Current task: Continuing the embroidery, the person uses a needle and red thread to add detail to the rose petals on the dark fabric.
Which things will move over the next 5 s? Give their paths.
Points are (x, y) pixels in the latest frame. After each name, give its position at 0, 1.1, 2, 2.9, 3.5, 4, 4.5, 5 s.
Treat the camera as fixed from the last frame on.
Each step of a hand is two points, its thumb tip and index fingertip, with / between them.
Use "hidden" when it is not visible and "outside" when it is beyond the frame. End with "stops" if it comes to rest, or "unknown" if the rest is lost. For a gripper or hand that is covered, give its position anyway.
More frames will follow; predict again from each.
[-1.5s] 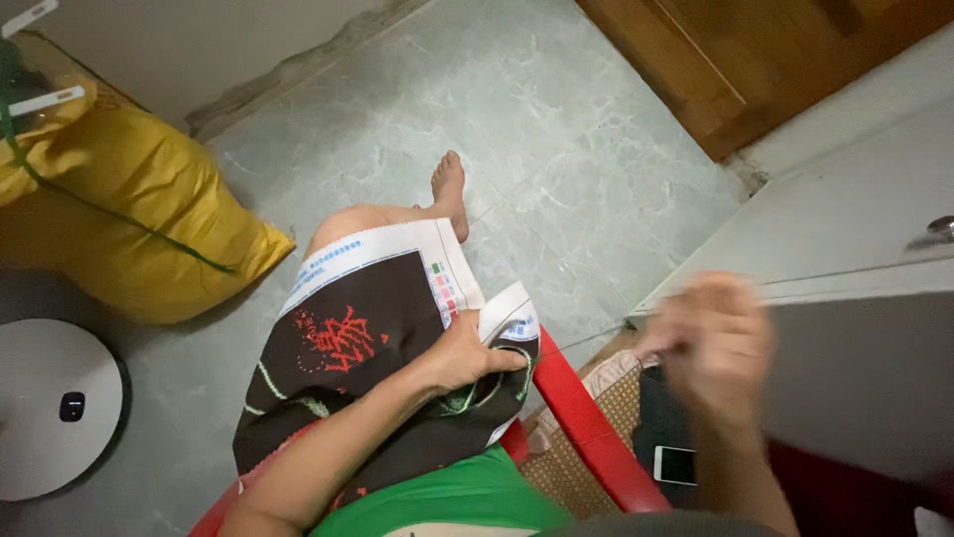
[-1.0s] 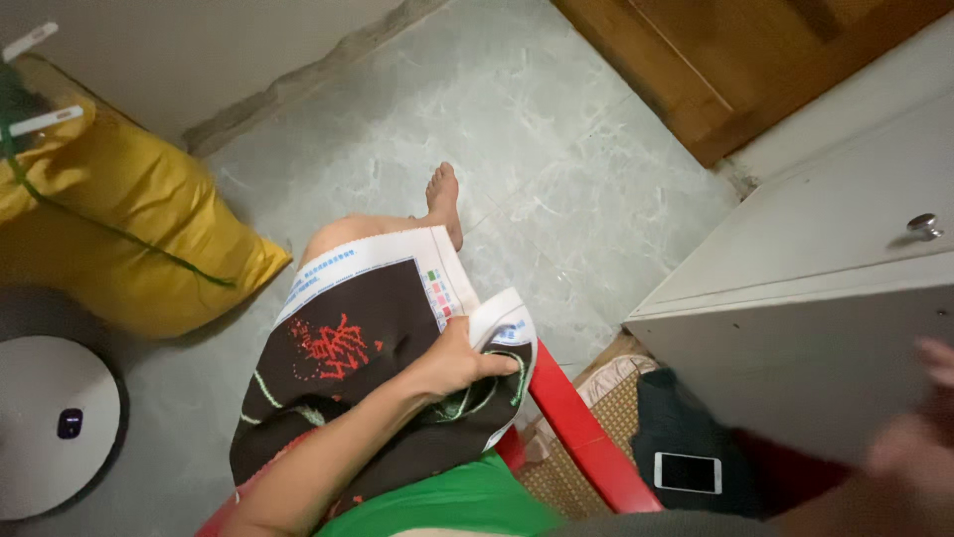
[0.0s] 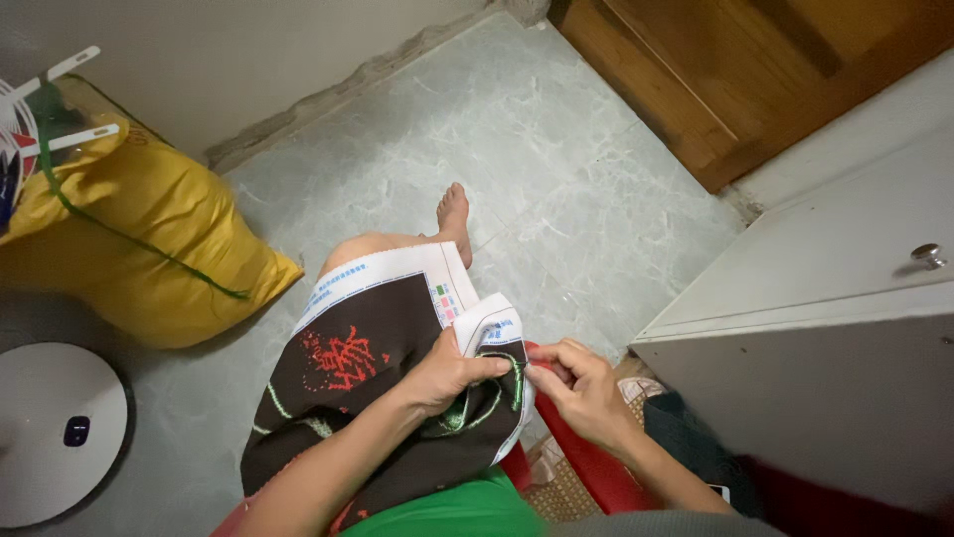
left hand: (511, 365)/(509, 332) (508, 355)/(497, 332) (511, 360)/(499, 331) (510, 361)/(494, 343) (509, 359)/(493, 344) (507, 358)/(502, 332) (507, 356)/(495, 342) (507, 358)/(491, 351)
right hand: (532, 367)/(528, 363) (525, 388)/(515, 384) (531, 376)/(521, 365) stops

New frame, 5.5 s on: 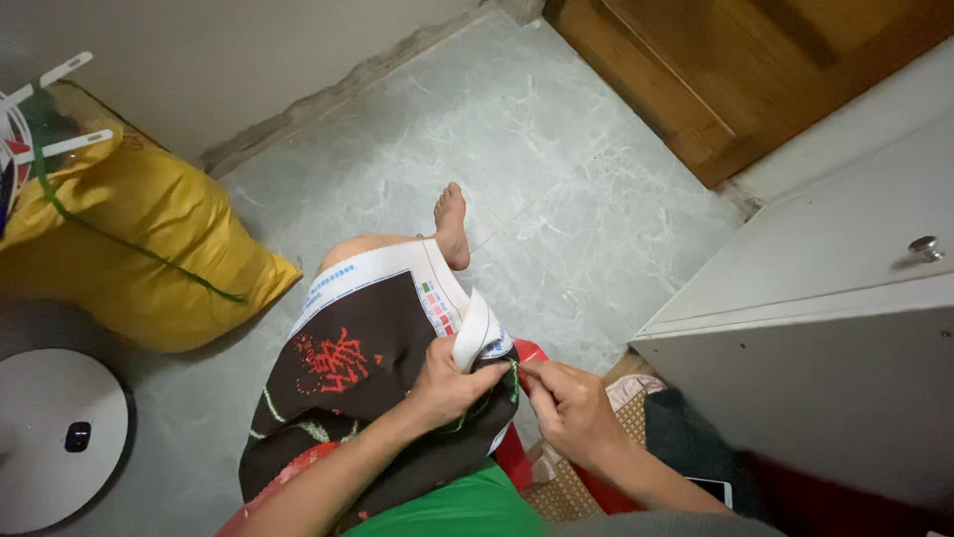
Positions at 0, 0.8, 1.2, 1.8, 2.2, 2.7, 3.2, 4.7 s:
left hand: (506, 363)/(481, 368) (506, 353)/(476, 356) (500, 349)/(492, 327) (499, 351)/(496, 323) (500, 353)/(498, 330) (500, 352)/(497, 324) (502, 355)/(496, 334) (502, 353)/(495, 334)

